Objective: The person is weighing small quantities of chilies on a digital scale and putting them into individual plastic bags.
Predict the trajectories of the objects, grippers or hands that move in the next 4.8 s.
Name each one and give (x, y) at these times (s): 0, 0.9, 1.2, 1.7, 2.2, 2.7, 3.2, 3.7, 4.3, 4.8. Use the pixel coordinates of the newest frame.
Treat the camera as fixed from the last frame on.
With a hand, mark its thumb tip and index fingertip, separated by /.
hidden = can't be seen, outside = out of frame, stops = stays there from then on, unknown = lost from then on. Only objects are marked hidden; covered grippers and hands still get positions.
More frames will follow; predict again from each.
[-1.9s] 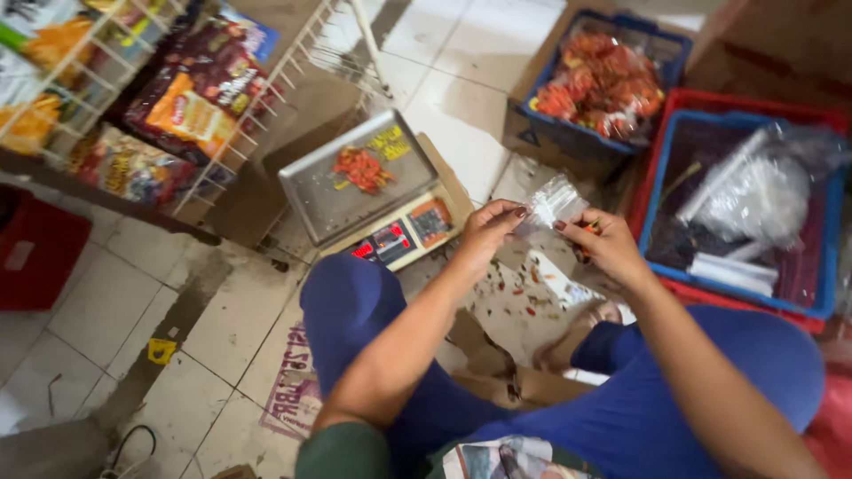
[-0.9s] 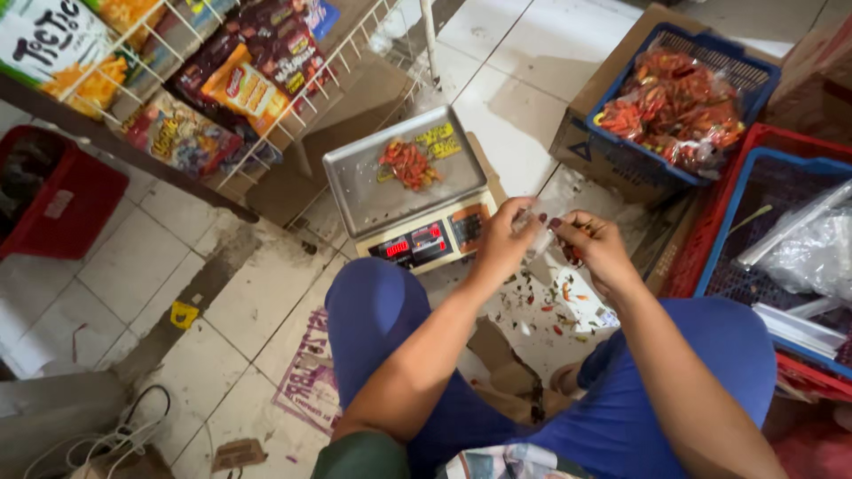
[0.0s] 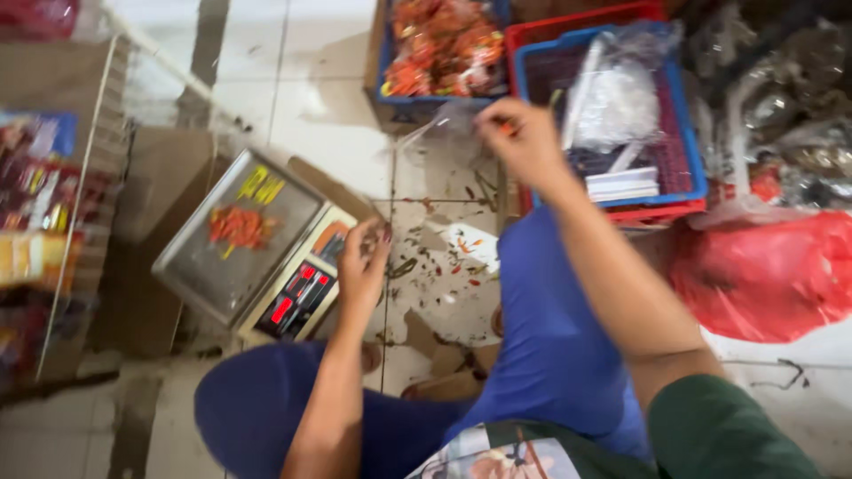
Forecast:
small clear plastic bag: hidden hidden hidden hidden hidden (582, 137) (548, 119) (377, 213) (366, 221) (372, 230)
handful of red and orange chilies: (506, 126) (634, 169) (639, 165) (653, 147) (642, 181) (632, 177) (622, 174) (441, 175) (415, 219) (415, 214)
left hand: (386, 240)/(376, 223) (608, 174)/(594, 163) (597, 175)/(601, 146) (595, 158)/(599, 159) (579, 129)/(577, 129) (571, 132)/(565, 129) (526, 136)/(525, 134) (337, 227)/(333, 213) (305, 229)/(313, 224) (321, 237)/(298, 228)
right hand: (483, 130)/(483, 126) (636, 177)/(634, 176) (636, 174)/(634, 168) (649, 149)/(643, 139) (635, 173)/(625, 180) (586, 218)/(591, 214) (612, 157)/(601, 170) (415, 148)/(396, 151) (388, 198)/(393, 207) (393, 201)/(401, 213)

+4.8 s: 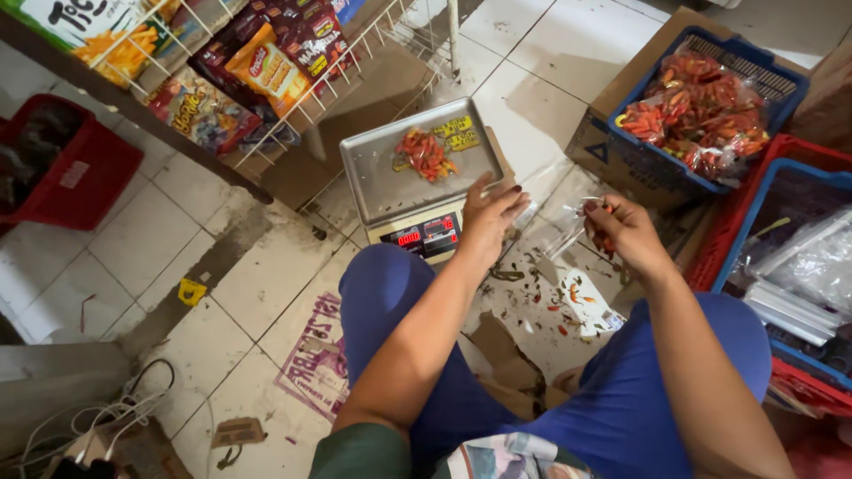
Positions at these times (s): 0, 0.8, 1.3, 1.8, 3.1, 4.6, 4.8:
small clear plastic bag: (555, 217) (551, 215) (551, 219) (550, 218) hidden (555, 279) (553, 268)
left hand: (516, 192)/(494, 171) (513, 191)/(515, 196) (509, 197)/(517, 192) (517, 198)/(519, 199) (551, 220)/(556, 235) (557, 261)/(545, 261) (552, 255)/(546, 252)
right hand: (591, 208)/(590, 222) (596, 215)/(593, 221) (599, 211)/(595, 220) (597, 210)/(594, 220) (540, 247)/(552, 260) (562, 240)/(576, 249) (584, 233)/(582, 233)

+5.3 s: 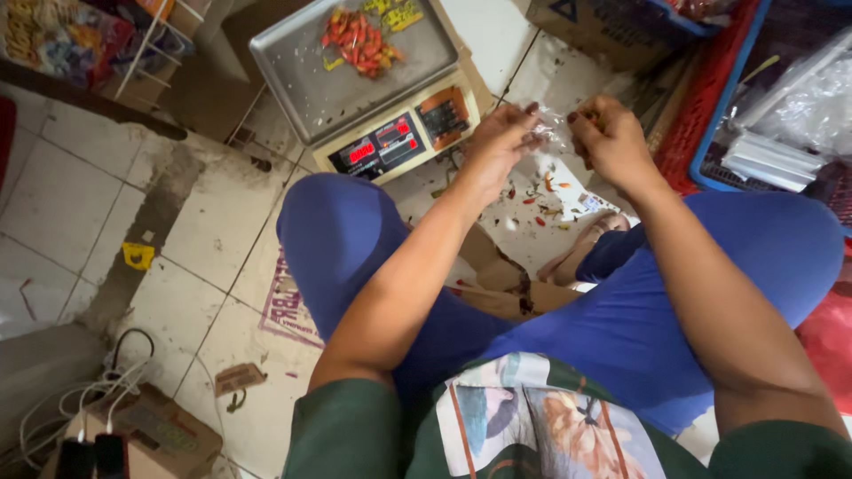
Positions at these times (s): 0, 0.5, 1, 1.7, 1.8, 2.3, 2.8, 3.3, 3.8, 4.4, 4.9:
small clear plastic bag: (554, 130) (538, 125) (531, 166) (537, 124) (536, 123) (521, 162) (495, 168) (480, 177) (484, 167) stops
handful of red and orange chilies: hidden hidden (538, 174) (553, 162) (549, 165) (524, 160) (538, 197) (538, 197) (538, 197) (533, 185) (529, 174)
left hand: (537, 113)/(530, 121) (534, 138)/(526, 131) (530, 136)/(531, 134) (544, 156)/(543, 147) (548, 153)/(545, 143) (520, 153)/(517, 148) (476, 158)/(474, 157) (464, 167)/(468, 168) (462, 162)/(465, 164) (465, 157)/(467, 160) (463, 152)/(465, 156)
right hand: (572, 121)/(574, 125) (574, 127)/(572, 122) (555, 144)/(544, 151) (571, 133)/(561, 135) (569, 138)/(556, 139) (553, 150)/(541, 145) (543, 137)/(538, 135) (552, 221)/(553, 216) (544, 198)/(546, 188) (542, 166)/(561, 157) (542, 145)/(539, 145)

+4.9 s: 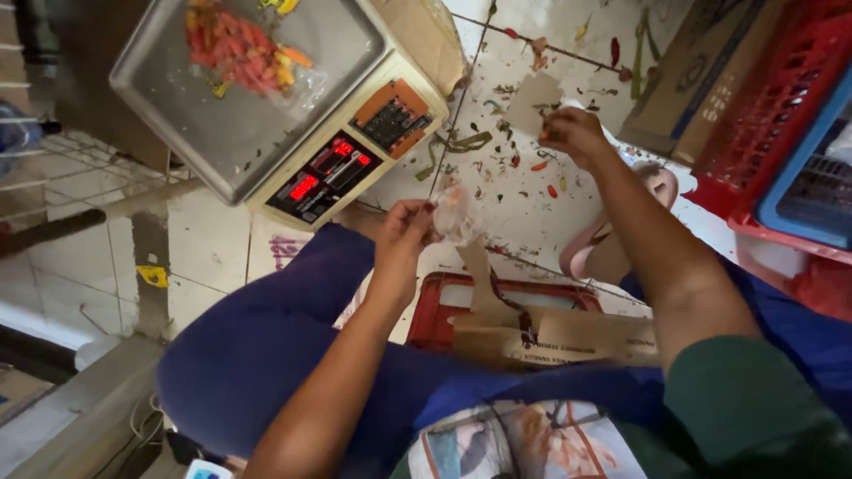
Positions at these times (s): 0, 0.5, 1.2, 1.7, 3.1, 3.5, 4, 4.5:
small clear plastic bag: (455, 214) (446, 219) (448, 206) (449, 205) (428, 208) (422, 219) (430, 215) (423, 193)
handful of red and orange chilies: (546, 134) (463, 202) (459, 187) (458, 200) hidden hidden (448, 195) (442, 210)
left hand: (427, 209)/(432, 209) (433, 208)/(437, 204) (419, 209)/(422, 203) (421, 206)/(426, 204) (416, 208)/(420, 201) (407, 209)/(408, 202) (406, 222)/(406, 213) (399, 213)/(401, 206)
right hand: (551, 121)/(548, 119) (452, 240)/(441, 225) (535, 193)/(553, 167) (546, 171)/(551, 165) (432, 213)/(432, 204) (421, 227)/(392, 210) (502, 100)/(493, 88) (508, 46)/(506, 28)

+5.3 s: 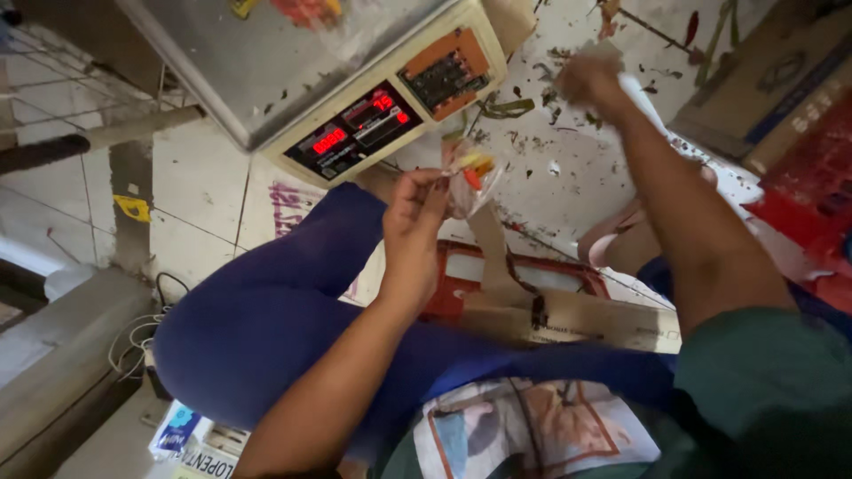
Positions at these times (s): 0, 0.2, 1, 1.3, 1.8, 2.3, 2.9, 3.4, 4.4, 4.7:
clear bag filled with red chilies: (311, 11) (311, 11) (311, 11) (311, 11) (311, 11) (311, 11) (311, 11) outside (504, 325) (499, 349)
small clear plastic bag: (471, 176) (481, 186) (489, 201) (515, 189) (546, 180) (532, 152) (452, 195) (407, 166) hidden hidden
handful of red and orange chilies: (474, 169) (482, 179) (489, 197) (510, 188) hidden hidden (449, 189) hidden hidden hidden
left hand: (443, 186)/(448, 181) (448, 195)/(452, 191) (457, 198)/(463, 191) (489, 179)/(491, 169) (525, 164)/(529, 151) (511, 134)/(510, 115) (390, 170)/(394, 159) (351, 154)/(357, 149) (499, 171)/(495, 148) (510, 210)/(513, 188)
right hand: (568, 55)/(556, 72) (514, 204)/(511, 194) (540, 172)/(550, 166) (593, 131)/(587, 114) (534, 208)/(525, 184) (528, 189)/(543, 162) (384, 95)/(384, 45) (415, 10)/outside (519, 186)/(509, 194) (544, 205)/(531, 222)

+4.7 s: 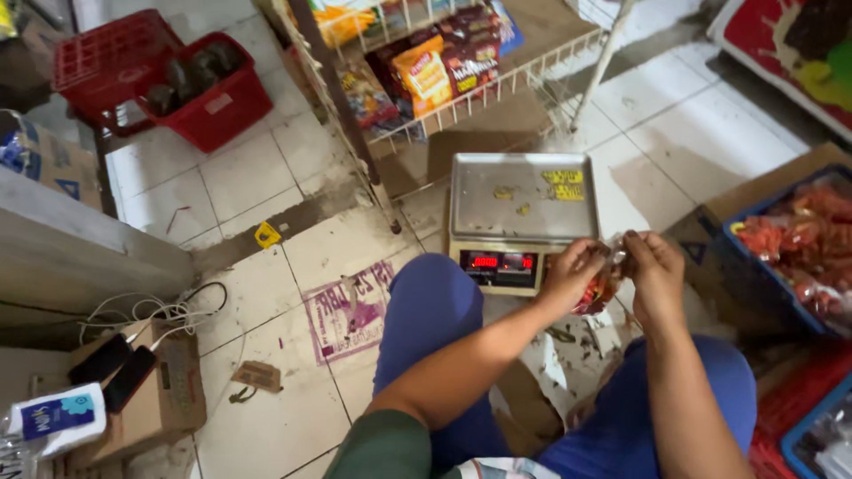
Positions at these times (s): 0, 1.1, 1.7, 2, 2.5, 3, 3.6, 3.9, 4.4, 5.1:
clear bag filled with red chilies: (598, 290) (570, 273) (592, 326) (588, 353) (600, 384) (626, 419) (679, 318) (684, 318) (686, 313) (702, 328)
small clear plastic bag: hidden hidden (558, 265) (551, 289) (565, 322) (579, 338) (567, 289) (563, 303) (572, 298) (581, 308)
handful of red and orange chilies: hidden hidden hidden (536, 296) hidden hidden (562, 288) (565, 292) (570, 298) (580, 307)
left hand: (605, 260)/(608, 253) (569, 241)/(567, 242) (547, 238)/(544, 229) (549, 259)/(547, 247) (562, 299)/(563, 299) (576, 334)/(578, 330) (608, 302)/(613, 287) (619, 296)/(618, 278) (624, 307)/(626, 285) (650, 308)/(642, 288)
right hand: (633, 240)/(626, 246) (553, 267)/(561, 251) (605, 258)/(594, 269) (590, 285)/(580, 295) (586, 328)/(578, 344) (579, 364)/(576, 372) (622, 306)/(632, 310) (624, 279)/(625, 284) (635, 301)/(655, 308) (653, 308)/(634, 294)

